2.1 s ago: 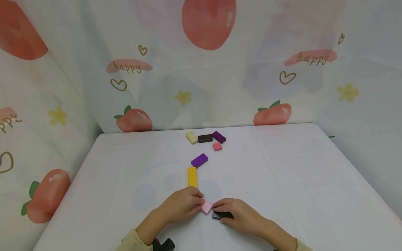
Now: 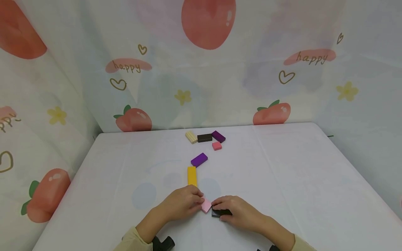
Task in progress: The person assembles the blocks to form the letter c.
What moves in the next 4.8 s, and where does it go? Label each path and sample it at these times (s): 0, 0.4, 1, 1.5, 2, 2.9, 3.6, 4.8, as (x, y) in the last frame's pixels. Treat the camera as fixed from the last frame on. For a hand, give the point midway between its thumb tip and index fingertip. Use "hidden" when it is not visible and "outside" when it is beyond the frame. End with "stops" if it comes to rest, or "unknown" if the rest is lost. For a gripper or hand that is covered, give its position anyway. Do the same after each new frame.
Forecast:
cream rectangular block: (191, 137) (191, 137) (191, 137) (191, 137) (191, 137) (190, 137) (199, 143) (208, 147)
left hand: (210, 203) (210, 202) (208, 182) (204, 168) stops
right hand: (223, 213) (222, 211) (221, 173) (217, 153) (208, 143) (200, 147) (210, 150) (219, 151)

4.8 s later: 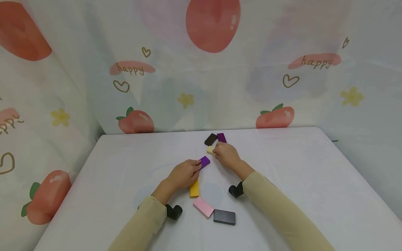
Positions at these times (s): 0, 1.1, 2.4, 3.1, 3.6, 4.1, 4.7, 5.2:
cream rectangular block: (211, 151) (214, 156) (215, 158) (214, 158) (214, 158) (213, 159) (218, 158) (218, 158)
right hand: (222, 154) (227, 160) (225, 160) (226, 161) (225, 161) (223, 157) (224, 144) (219, 143)

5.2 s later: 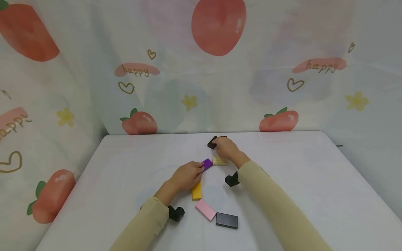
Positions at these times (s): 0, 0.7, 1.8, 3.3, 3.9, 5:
dark brown rectangular block: (212, 142) (219, 141) (255, 141) (264, 159) (261, 166) (254, 183)
right hand: (222, 145) (226, 145) (261, 144) (270, 163) (267, 173) (261, 189)

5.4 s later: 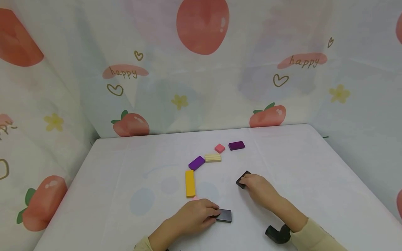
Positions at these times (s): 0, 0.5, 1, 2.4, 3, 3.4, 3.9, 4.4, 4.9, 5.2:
dark brown rectangular block: (243, 179) (241, 188) (240, 196) (238, 209) (237, 212) stops
right hand: (251, 185) (248, 191) (248, 198) (245, 212) (243, 215) stops

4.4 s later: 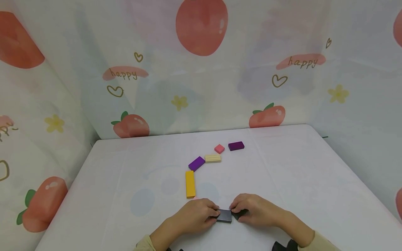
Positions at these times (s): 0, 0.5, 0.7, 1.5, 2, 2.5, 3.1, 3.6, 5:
left hand: (225, 216) (225, 216) (225, 216) (226, 216) (226, 216) (226, 216) (226, 213) (221, 192) (217, 160)
right hand: (242, 216) (241, 216) (241, 215) (241, 216) (241, 216) (241, 216) (240, 209) (237, 179) (245, 148)

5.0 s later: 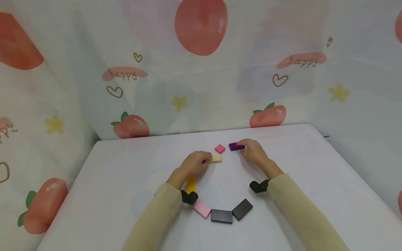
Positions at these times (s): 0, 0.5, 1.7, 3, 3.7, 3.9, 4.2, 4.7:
dark purple rectangular block: (237, 146) (236, 146) (235, 155) (230, 159) (230, 159) stops
right hand: (246, 148) (245, 148) (243, 156) (239, 162) (238, 162) stops

